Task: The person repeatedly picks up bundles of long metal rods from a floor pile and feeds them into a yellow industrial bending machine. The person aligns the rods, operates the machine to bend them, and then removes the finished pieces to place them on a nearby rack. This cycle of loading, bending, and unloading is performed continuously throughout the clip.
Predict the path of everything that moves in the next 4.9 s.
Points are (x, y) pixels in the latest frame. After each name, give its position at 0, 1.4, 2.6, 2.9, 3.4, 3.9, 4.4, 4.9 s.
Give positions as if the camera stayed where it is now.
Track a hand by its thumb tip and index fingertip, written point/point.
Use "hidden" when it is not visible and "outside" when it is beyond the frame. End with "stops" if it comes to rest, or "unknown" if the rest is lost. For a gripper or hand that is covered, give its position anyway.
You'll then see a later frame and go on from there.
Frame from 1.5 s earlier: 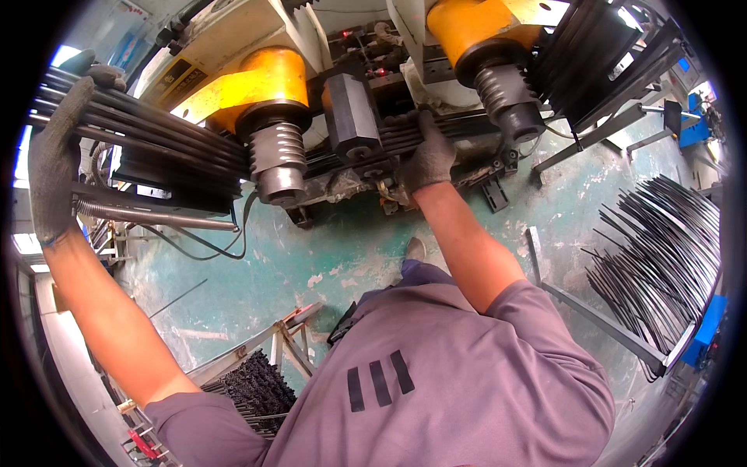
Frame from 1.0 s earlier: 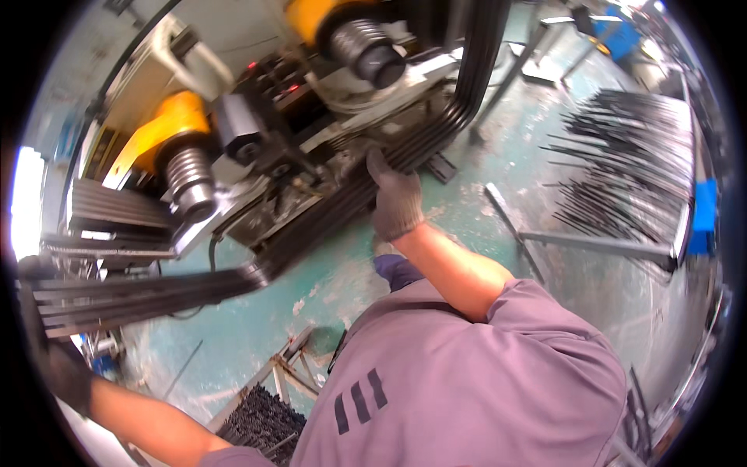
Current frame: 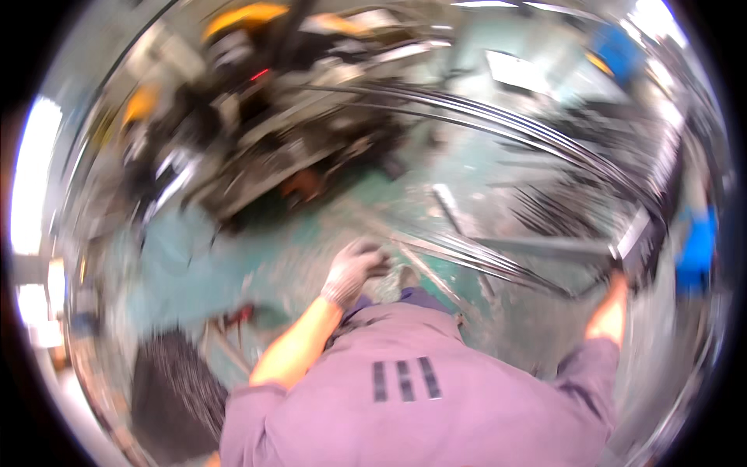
bundle of black metal rods: hidden hidden (166, 428) (171, 406) (188, 392) (186, 327) (165, 240) (196, 175)
left hand: (379, 254)/(382, 245) (215, 434)/(210, 434) (211, 435)/(207, 434) (190, 425)/(190, 420) (165, 398)/(169, 392) (113, 372)/(112, 365) (93, 274)/(98, 263) (127, 236)/(136, 231)
right hand: (633, 223)/(638, 233) (185, 404)/(170, 384) (177, 408)/(182, 406) (185, 388)/(189, 379) (280, 301)/(276, 299) (420, 146)/(421, 121) (320, 145)/(317, 147) (232, 128)/(233, 130)

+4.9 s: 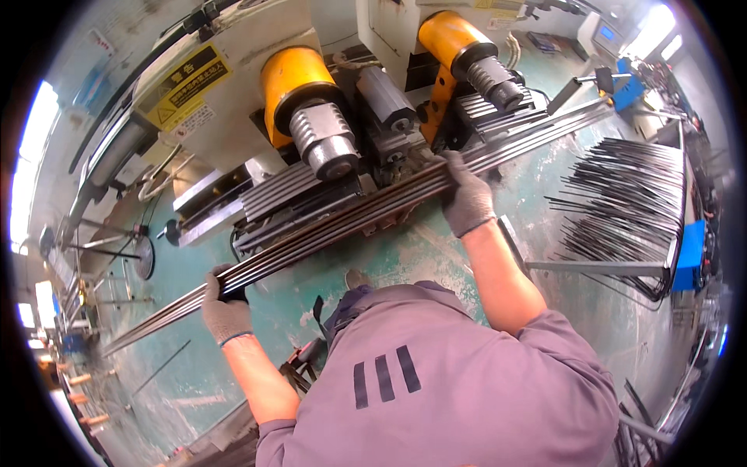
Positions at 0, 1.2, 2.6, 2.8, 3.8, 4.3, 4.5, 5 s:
bundle of black metal rods: (391, 201) (397, 149) (375, 156) (367, 162) (383, 133) stops
left hand: (206, 276)/(221, 268) (177, 247)/(184, 235) (132, 309)/(134, 296) (121, 317)/(125, 303) (162, 317)/(173, 308) (254, 273)/(257, 264) (251, 272)/(253, 267) (236, 254)/(237, 250)
right hand: (456, 154)/(443, 156) (456, 105)/(449, 104) (466, 194)/(459, 194) (457, 263)/(456, 257) (424, 220)/(421, 226) (428, 208)/(429, 214) (433, 222)/(433, 227) (449, 173)/(442, 175)

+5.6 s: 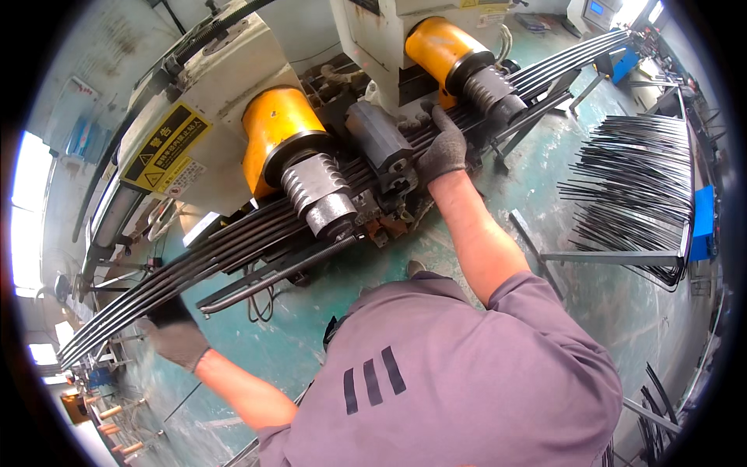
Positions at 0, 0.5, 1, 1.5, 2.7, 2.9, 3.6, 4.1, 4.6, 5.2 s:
bundle of black metal rods: (391, 158) (400, 152) (394, 155) (397, 155) (399, 153) (398, 163) (420, 148) (429, 147) (577, 229) (677, 286)
left hand: (136, 319)/(141, 287) (66, 213)/(71, 196) (156, 41)/(140, 28) (145, 50)/(134, 26) unknown
right hand: (436, 108)/(427, 107) (433, 108)/(424, 105) (430, 107)/(422, 104) (430, 108)/(422, 105) (429, 112)/(418, 106) (429, 122)/(419, 126) (420, 130)/(413, 127) (413, 130)/(408, 128) (525, 195)/(517, 193) (684, 263)/(680, 267)

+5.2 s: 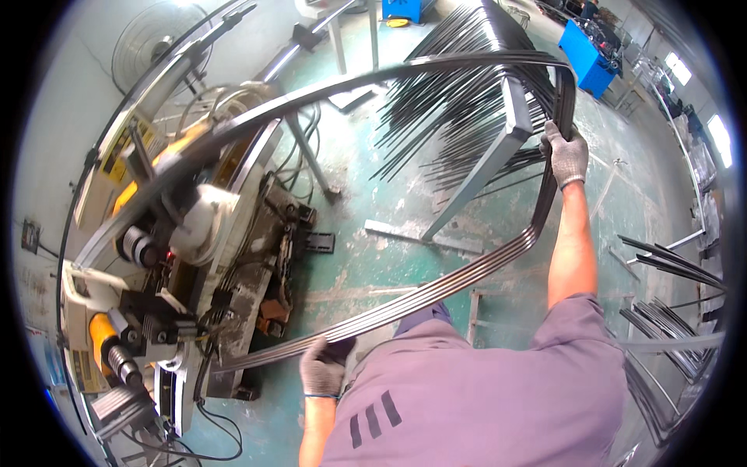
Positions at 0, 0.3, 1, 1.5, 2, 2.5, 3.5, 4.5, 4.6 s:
bundle of black metal rods: (558, 158) (533, 104) hidden hidden hidden hidden hidden hidden hidden
stack of U-shaped black rods: (479, 99) (479, 99) (484, 59) (484, 34) (419, 82) stops
left hand: (321, 339)/(330, 330) (391, 224)/(387, 219) (498, 116)/(489, 112) (499, 71)/(495, 80) (439, 186)/(434, 190) (343, 457)/(341, 457) outside outside outside
right hand: (546, 121)/(547, 130) (531, 99)/(528, 74) (500, 29)/(500, 24) (498, 21)/(505, 18) (466, 203)/(468, 202) (365, 269)/(361, 264) outside outside outside

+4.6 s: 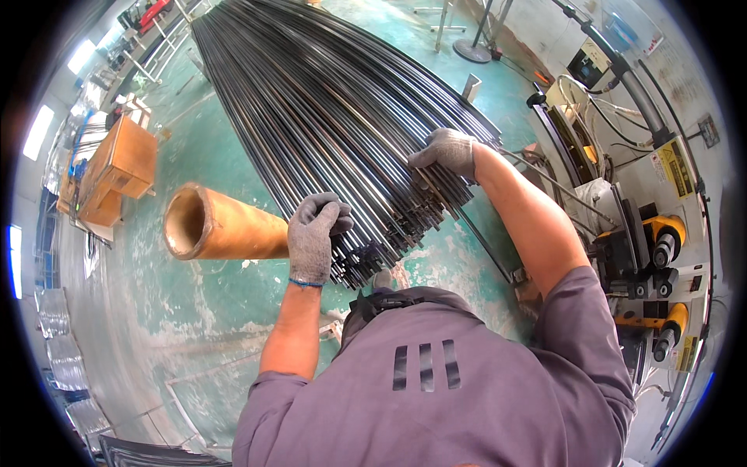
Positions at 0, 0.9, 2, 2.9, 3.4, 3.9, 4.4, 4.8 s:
bundle of black metal rods: (356, 103) (418, 152) (549, 260) (607, 297) (602, 299) (601, 307) (593, 307) (602, 302)
left hand: (333, 206)/(337, 200) (400, 125)/(416, 139) (619, 219)/(623, 221) (594, 135)/(598, 146) (593, 153)/(593, 160) (586, 141)/(589, 147) (580, 134)/(586, 144) (538, 71)/(546, 78)
right hand: (412, 162)/(423, 167) (514, 282)/(528, 279) (596, 358)/(596, 355) (639, 323)/(636, 321) (635, 311)/(631, 310) (628, 315)/(626, 316) (630, 339)/(627, 335) (605, 343)/(601, 350)

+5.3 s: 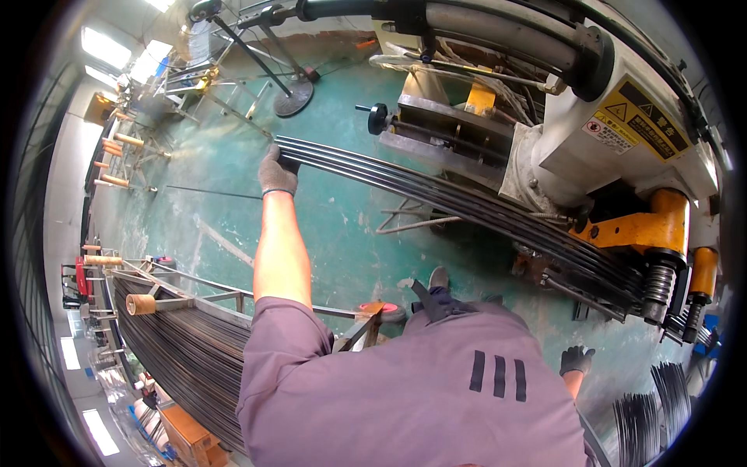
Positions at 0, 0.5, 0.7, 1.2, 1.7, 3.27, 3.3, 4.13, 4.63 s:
bundle of black metal rods: (613, 271) (647, 272) (662, 274) (641, 297) (641, 297) (671, 314) (671, 313) (663, 303) (664, 304)
left hand: (272, 145)/(279, 139) (263, 142)/(276, 140) (252, 142)/(271, 138) (397, 232)/(409, 231) (461, 240)/(465, 238) unknown
right hand: (588, 351)/(582, 338) (558, 357)/(558, 355) (554, 344)/(556, 344) (561, 324)/(558, 327) (586, 319)/(580, 320) (675, 284)/(673, 275) stops

